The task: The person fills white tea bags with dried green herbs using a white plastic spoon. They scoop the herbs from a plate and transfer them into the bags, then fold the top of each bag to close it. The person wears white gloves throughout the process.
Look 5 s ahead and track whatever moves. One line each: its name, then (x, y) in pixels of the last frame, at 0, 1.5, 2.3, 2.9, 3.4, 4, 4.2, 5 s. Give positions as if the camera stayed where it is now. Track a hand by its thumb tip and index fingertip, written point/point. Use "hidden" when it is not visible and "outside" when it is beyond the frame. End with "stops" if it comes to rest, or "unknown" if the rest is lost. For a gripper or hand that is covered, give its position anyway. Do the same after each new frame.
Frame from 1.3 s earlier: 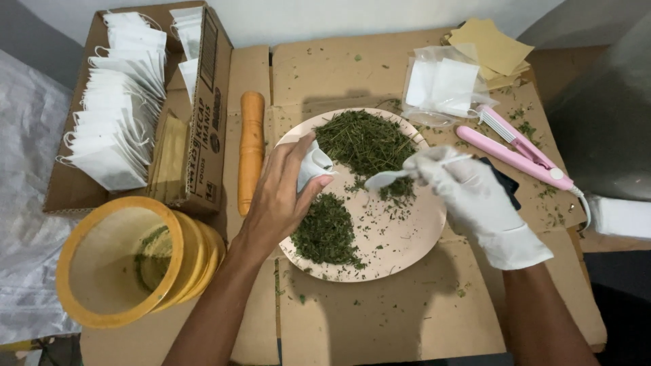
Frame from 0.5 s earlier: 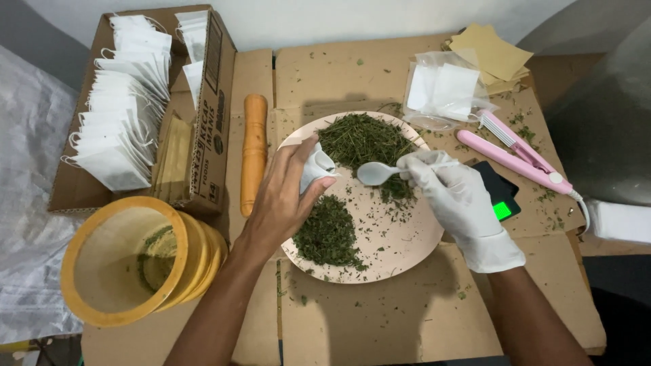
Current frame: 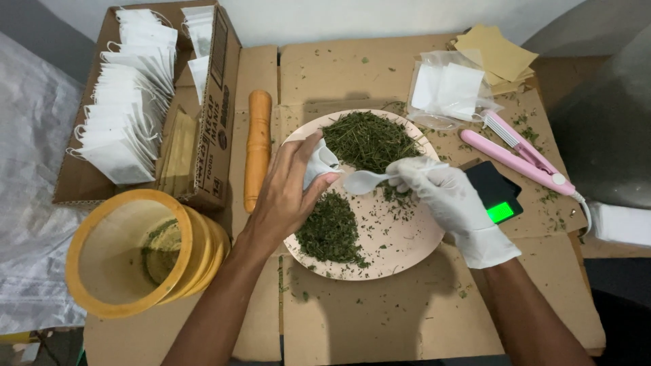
white plastic spoon: (384, 177) (370, 146) (399, 194) (384, 197) (417, 163) (405, 156) (408, 156) (410, 154)
white tea bag: (321, 164) (336, 162) (323, 159) (324, 160) (330, 166) (324, 168) (319, 165) (324, 168)
left hand: (334, 178)/(319, 136) (345, 182)/(333, 142) (334, 174)/(322, 135) (334, 174)/(321, 133) (337, 179)/(330, 136) (343, 181)/(323, 139) (338, 175)/(314, 135) (346, 183)/(319, 138)
right hand: (393, 166)/(388, 178) (372, 125)/(368, 136) (406, 173)/(399, 181) (398, 174)/(389, 187) (442, 142)/(427, 153) (431, 137)/(416, 142) (428, 138)/(414, 147) (437, 135)/(420, 143)

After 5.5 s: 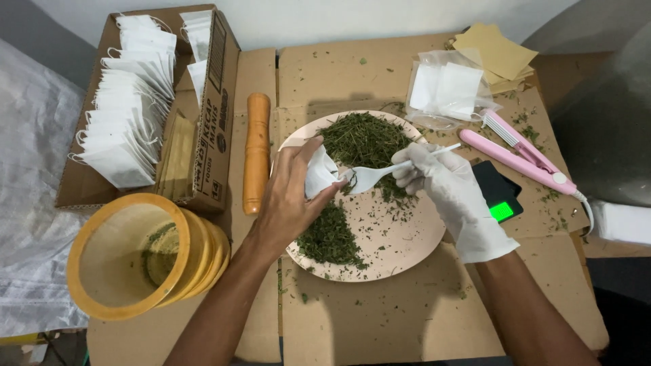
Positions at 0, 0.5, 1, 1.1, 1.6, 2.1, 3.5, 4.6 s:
white plastic spoon: (390, 170) (410, 147) (334, 169) (345, 166) (401, 150) (385, 167) (405, 156) (388, 162)
left hand: (338, 188)/(316, 146) (345, 192)/(324, 143) (346, 198)/(330, 149) (349, 198)/(332, 149) (337, 185)/(325, 138) (339, 185)/(322, 140) (347, 197)/(333, 150) (336, 187)/(322, 143)
right hand: (406, 148)/(393, 160) (433, 124)/(418, 127) (345, 151)/(338, 160) (336, 162)/(329, 165) (420, 147)/(407, 142) (392, 161)/(385, 175) (426, 134)/(416, 141) (405, 141)/(392, 158)

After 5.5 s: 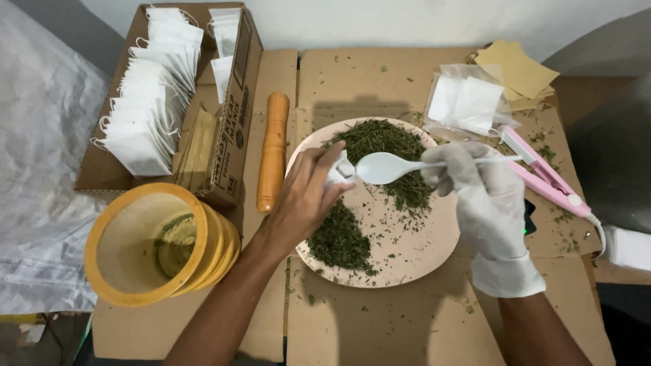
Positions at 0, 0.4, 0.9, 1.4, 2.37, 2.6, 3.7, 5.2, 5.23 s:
white plastic spoon: (419, 166) (416, 203) (384, 215) (411, 202) (355, 171) (360, 170) (370, 172) (391, 236) (391, 236)
white tea bag: (340, 171) (337, 172) (342, 174) (336, 172) (343, 180) (343, 179) (340, 179) (347, 186) (348, 183)
left hand: (349, 187)/(342, 147) (345, 182)/(340, 147) (349, 188)/(346, 150) (349, 190)/(335, 144) (359, 200)/(346, 149) (357, 198)/(344, 152) (354, 196)/(341, 147) (368, 215)/(351, 155) (364, 202)/(351, 156)
right hand: (444, 148)/(424, 159) (424, 175)/(416, 194) (390, 194)/(386, 210) (432, 176)/(417, 186) (382, 170)/(365, 142) (369, 169)/(374, 154) (377, 175)/(412, 198) (358, 187)/(363, 171) (361, 185)/(365, 169)

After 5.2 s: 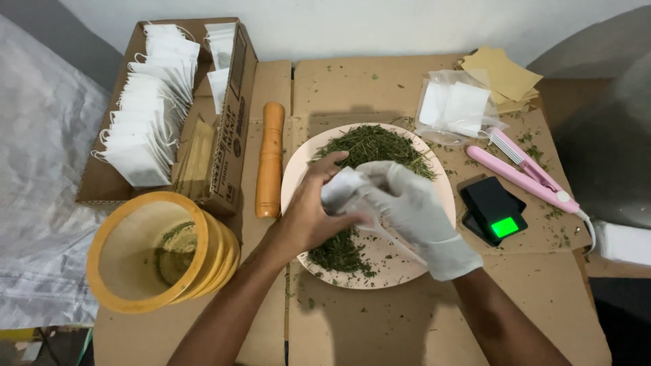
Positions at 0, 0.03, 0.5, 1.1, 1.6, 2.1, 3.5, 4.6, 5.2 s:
white plastic spoon: (388, 235) (388, 235) (388, 235) (388, 235) (388, 235) (388, 235) (388, 235) (414, 184) (386, 202)
white tea bag: (343, 188) (343, 185) (360, 180) (370, 186) (374, 191) (374, 190) (367, 190) (342, 185) (347, 200)
left hand: (364, 216)/(345, 158) (359, 203)/(346, 159) (340, 181)/(343, 173) (352, 185)/(352, 182) (353, 191)/(354, 187) (357, 195)/(357, 193) (356, 195)/(359, 182) (337, 182)/(335, 168) (344, 191)/(354, 175)
right hand: (353, 188)/(358, 173) (356, 186)/(360, 171) (363, 200)/(373, 172) (352, 206)/(358, 185) (352, 207)/(354, 183) (359, 209)/(365, 195) (362, 199)/(363, 184) (433, 191)/(422, 190) (397, 210)/(389, 197)

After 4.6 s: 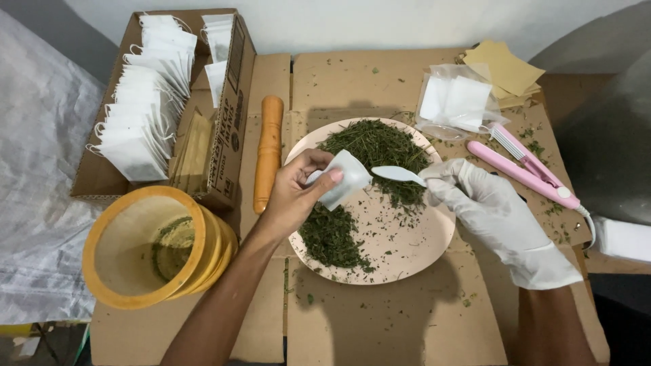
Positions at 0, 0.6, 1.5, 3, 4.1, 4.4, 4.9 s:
white plastic spoon: (415, 178) (387, 197) (390, 221) (390, 224) (413, 221) stops
white tea bag: (342, 179) (347, 195) (352, 217) (350, 217) (364, 180) (368, 180) (369, 183)
left hand: (337, 176)/(335, 162) (344, 185)/(354, 169) (355, 208)/(365, 166) (347, 204)/(358, 177) (344, 188)/(342, 178) (351, 191)/(350, 181) (354, 193)/(354, 188)
right hand: (434, 185)/(423, 184) (397, 204)/(390, 191) (399, 229)/(393, 218) (396, 229)/(389, 219) (370, 190)/(373, 177) (360, 206)/(365, 181) (350, 214)/(357, 185)

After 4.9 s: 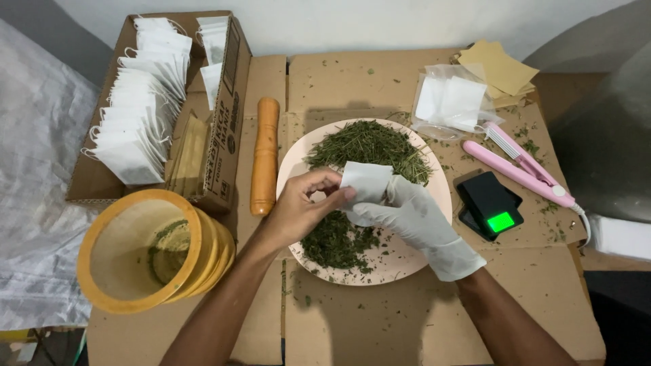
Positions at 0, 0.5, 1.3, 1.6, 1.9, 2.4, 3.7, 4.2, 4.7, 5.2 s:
white tea bag: (365, 184) (373, 192) (387, 189) (512, 173) (416, 215) (368, 194) (369, 188) (368, 178) (376, 188) (377, 180)
left hand: (350, 194)/(350, 188) (357, 195)/(357, 187) (364, 209)/(363, 194) (359, 202)/(360, 189) (364, 216)/(371, 189) (352, 196)/(354, 190) (353, 189)/(352, 182) (353, 188)/(349, 170) (366, 200)/(362, 191) (361, 199)/(358, 198)
right hand: (346, 215)/(354, 185) (350, 217)/(361, 177) (383, 175)/(390, 161) (513, 158)/(510, 164) (422, 195)/(430, 181) (428, 186)/(431, 169) (368, 215)/(384, 178) (351, 212)/(357, 194) (354, 205)/(359, 188) (361, 206)/(367, 187)

